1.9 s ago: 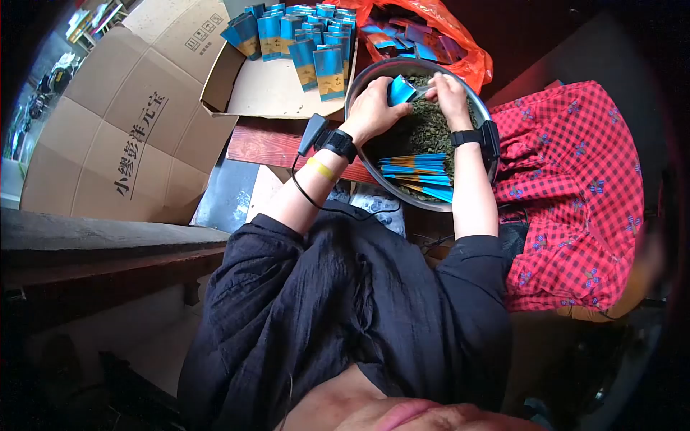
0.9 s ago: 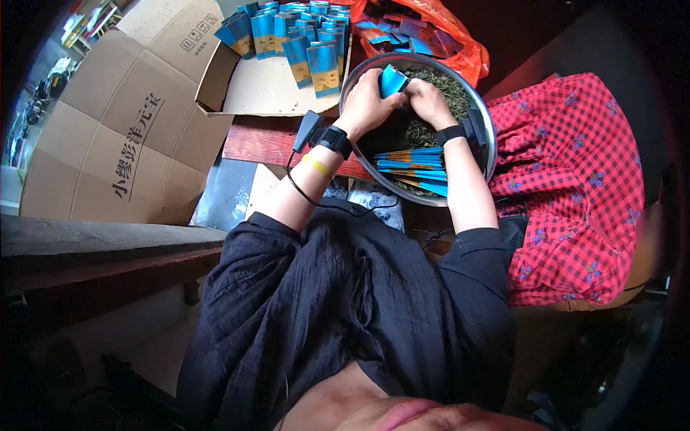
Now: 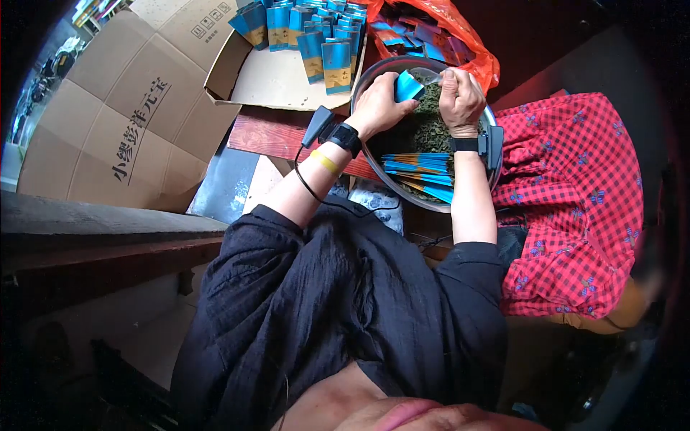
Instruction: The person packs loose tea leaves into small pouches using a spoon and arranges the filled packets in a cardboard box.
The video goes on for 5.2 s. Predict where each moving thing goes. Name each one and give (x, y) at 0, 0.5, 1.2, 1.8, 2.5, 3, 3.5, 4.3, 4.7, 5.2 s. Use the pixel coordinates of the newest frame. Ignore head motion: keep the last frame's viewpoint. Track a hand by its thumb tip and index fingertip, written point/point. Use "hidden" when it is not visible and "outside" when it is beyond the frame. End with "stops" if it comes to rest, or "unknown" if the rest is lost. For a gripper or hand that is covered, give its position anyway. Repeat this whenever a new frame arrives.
clear plastic spoon: (428, 78) (435, 80) (411, 92) stops
blue and gold tea pouch: (406, 88) (407, 89) (413, 91) (319, 25) (277, 20) hidden hidden hidden hidden hidden
left hand: (416, 104)/(395, 76) (417, 104)/(396, 74) (411, 87)/(408, 78) (306, 17)/(306, 12) (288, 27)/(278, 22) (425, 117)/(427, 114) (423, 158)/(421, 154) (424, 152)/(415, 153) (431, 149)/(420, 146) (433, 147)/(419, 148)
right hand: (445, 70)/(447, 75) (454, 70)/(453, 75) (428, 88)/(424, 84) (444, 70)/(441, 61) (429, 76)/(425, 70) (426, 85)/(419, 82) (466, 106)/(457, 105) (461, 130)/(455, 123) stops

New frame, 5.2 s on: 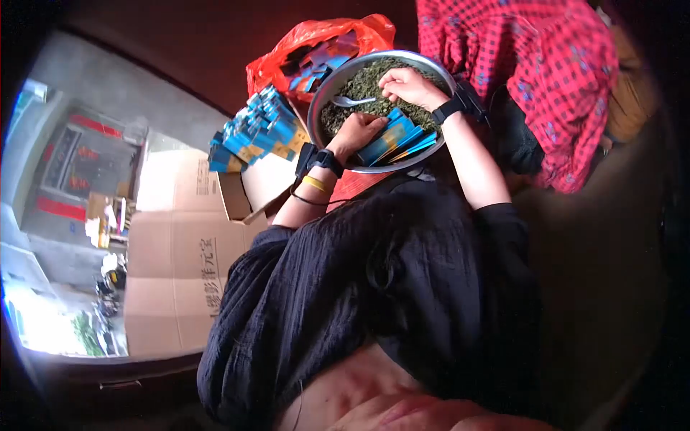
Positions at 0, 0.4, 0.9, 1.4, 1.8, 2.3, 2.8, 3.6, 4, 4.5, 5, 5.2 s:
clear plastic spoon: (349, 102) (349, 102) (349, 102) (349, 102) (349, 102) (349, 102) (349, 102) (349, 102) (349, 102) (342, 96) (335, 90) (335, 95)
blue and gold tea pouch: hidden (384, 126) (386, 119) (382, 105) (371, 102) (356, 101) (334, 105) (357, 107) (348, 104) (335, 101) stops
left hand: (386, 120)/(383, 129) (382, 123)/(380, 125) (381, 125)/(383, 124) (369, 106)/(369, 102) (359, 104)/(360, 101) (346, 102)/(352, 102) (326, 108)/(331, 105) (359, 116)/(339, 102) (350, 113)/(331, 100) (344, 109)/(325, 99) stops
right hand: (384, 86)/(379, 88) (382, 99)/(377, 99) (389, 91)/(385, 90) (377, 83)/(384, 89) (378, 83)/(379, 91) (360, 77)/(359, 88) (333, 85)/(329, 91) (363, 102)/(364, 101) (349, 98)/(356, 99) (366, 98)/(365, 94) (349, 87)/(347, 87) (350, 83)/(351, 85)

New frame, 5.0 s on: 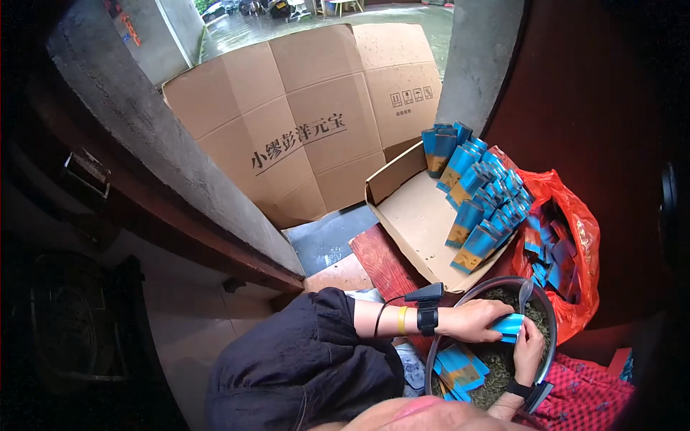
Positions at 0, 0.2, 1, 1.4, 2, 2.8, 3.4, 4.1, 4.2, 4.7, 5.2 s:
clear plastic spoon: (524, 296) (518, 299) (509, 323) (512, 315) (514, 313) (551, 332) (527, 323) (512, 316) (504, 322) (537, 325) (527, 320)
blue and gold tea pouch: (506, 326) (506, 326) (508, 324) (513, 310) (512, 311) (511, 318) (508, 319) (509, 313) (509, 313) (508, 319) (508, 319)
left hand: (496, 337)/(512, 311) (497, 337)/(512, 313) (499, 335)/(509, 310) (506, 323)/(514, 300) (504, 324)/(514, 301) (498, 333)/(514, 305) stops
right hand: (523, 325)/(524, 317) (526, 328)/(525, 324) (520, 321)/(524, 319) (520, 324)/(523, 321) (525, 318)/(528, 315) (567, 330)/(554, 328) (539, 332)/(541, 330) (513, 326)/(516, 318) (517, 319)/(514, 320) (557, 331)/(548, 327) (543, 323)/(542, 322)

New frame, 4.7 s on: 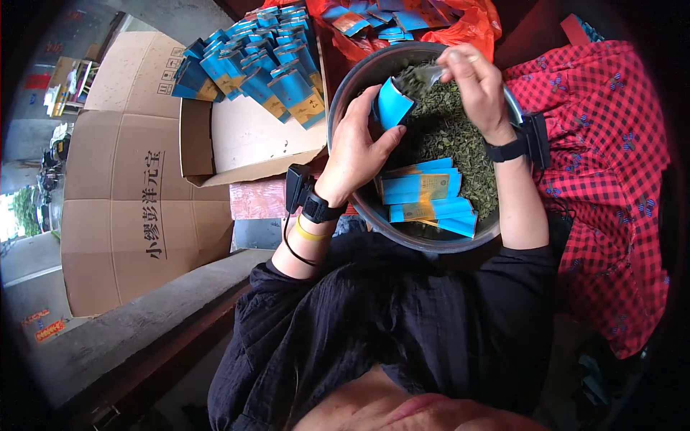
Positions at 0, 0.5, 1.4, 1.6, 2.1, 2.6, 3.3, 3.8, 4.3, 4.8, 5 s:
clear plastic spoon: (429, 74) (421, 81) (416, 85) (414, 85) (411, 105) stops
blue and gold tea pouch: (392, 106) (393, 105) (390, 108) (390, 107) (388, 105) (393, 111) (381, 124) (210, 83) (194, 80) stops
blue and gold tea pouch: hidden hidden hidden hidden hidden hidden hidden (383, 201) (383, 201) (383, 201) (409, 209)
left hand: (400, 129)/(382, 89) (399, 128)/(382, 89) (398, 133)/(377, 89) (399, 132)/(378, 89) (397, 130)/(373, 84) (384, 114)/(387, 109) (374, 115)/(376, 110) (198, 89)/(196, 87) (208, 83)/(201, 81) (416, 193)/(412, 171) (413, 193)/(411, 176)
right hand: (456, 56)/(443, 63) (434, 66)/(437, 66) (442, 65)/(433, 68) (439, 71)/(433, 70) (418, 86)/(418, 75) (410, 111)/(403, 88) (418, 85)/(416, 83) (421, 75)/(411, 68) (422, 72)/(414, 66) (417, 116)/(416, 105) (422, 113)/(420, 100)

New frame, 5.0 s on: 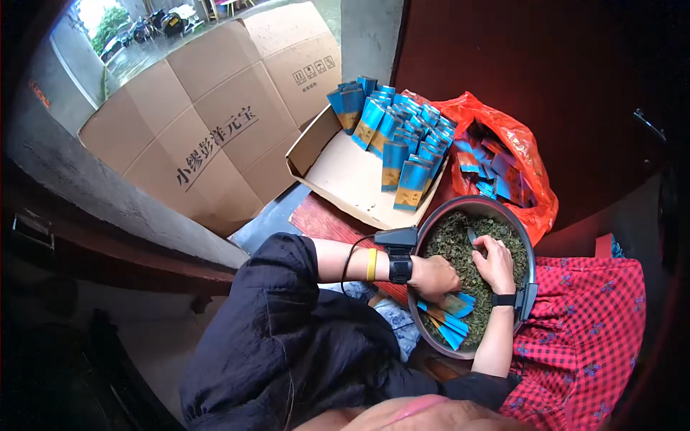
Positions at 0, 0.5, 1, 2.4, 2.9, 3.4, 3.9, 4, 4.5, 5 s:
clear plastic spoon: (472, 236) (472, 236) (473, 232) (511, 233) (495, 229) (494, 235) hidden hidden hidden (499, 230)
blue and gold tea pouch: (457, 298) (461, 279) (479, 257) (492, 243) (495, 234) stops
left hand: (440, 299)/(444, 287) (466, 264)/(464, 269) (461, 245)/(462, 244) (464, 232)/(463, 233) (471, 234)/(469, 228) (467, 251)/(469, 229) (469, 244)/(469, 220) stops
right hand: (477, 253)/(481, 244) (478, 252)/(480, 248) (485, 237)/(483, 235) (548, 230)/(533, 230) (508, 228)/(497, 226) (510, 227)/(502, 230) (487, 230)/(489, 228) (482, 234)/(483, 232) (481, 238)/(479, 231) (517, 223)/(505, 229)

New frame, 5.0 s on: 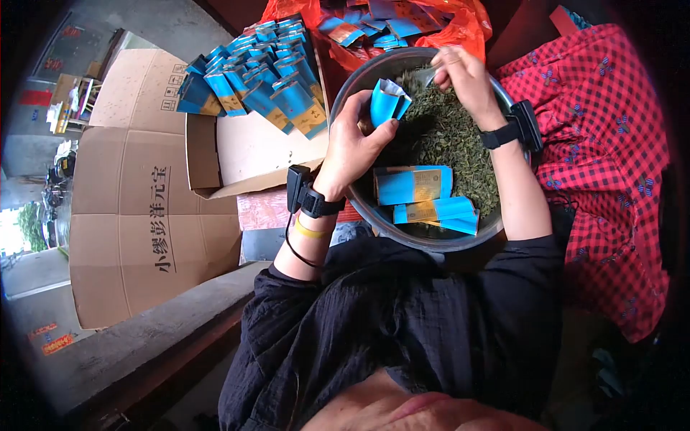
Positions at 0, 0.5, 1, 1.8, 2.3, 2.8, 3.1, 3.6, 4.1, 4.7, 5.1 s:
clear plastic spoon: (424, 75) (413, 70) (416, 72) (420, 75) (406, 92) (412, 91) (414, 90) (406, 82) (418, 72) (421, 110) (421, 110)
blue and gold tea pouch: (387, 106) (388, 106) (386, 105) (388, 107) (389, 108) (387, 105) (388, 106) (388, 107) (388, 108) (385, 108) (317, 100)
left hand: (395, 124)/(378, 96) (395, 123)/(376, 95) (394, 123)/(377, 99) (397, 126)/(377, 99) (398, 127)/(376, 98) (396, 124)/(375, 95) (395, 126)/(377, 99) (397, 127)/(376, 100) (396, 127)/(374, 99) (390, 121)/(372, 95) (297, 108)/(300, 99)
right hand: (438, 53)/(432, 69) (440, 70)/(436, 66) (406, 98)/(405, 95) (444, 50)/(431, 61) (421, 85)/(422, 83) (405, 100)/(404, 102) (423, 66)/(420, 77) (433, 72)/(430, 70) (450, 55)/(443, 58) (404, 114)/(401, 103) (419, 80)/(409, 56)

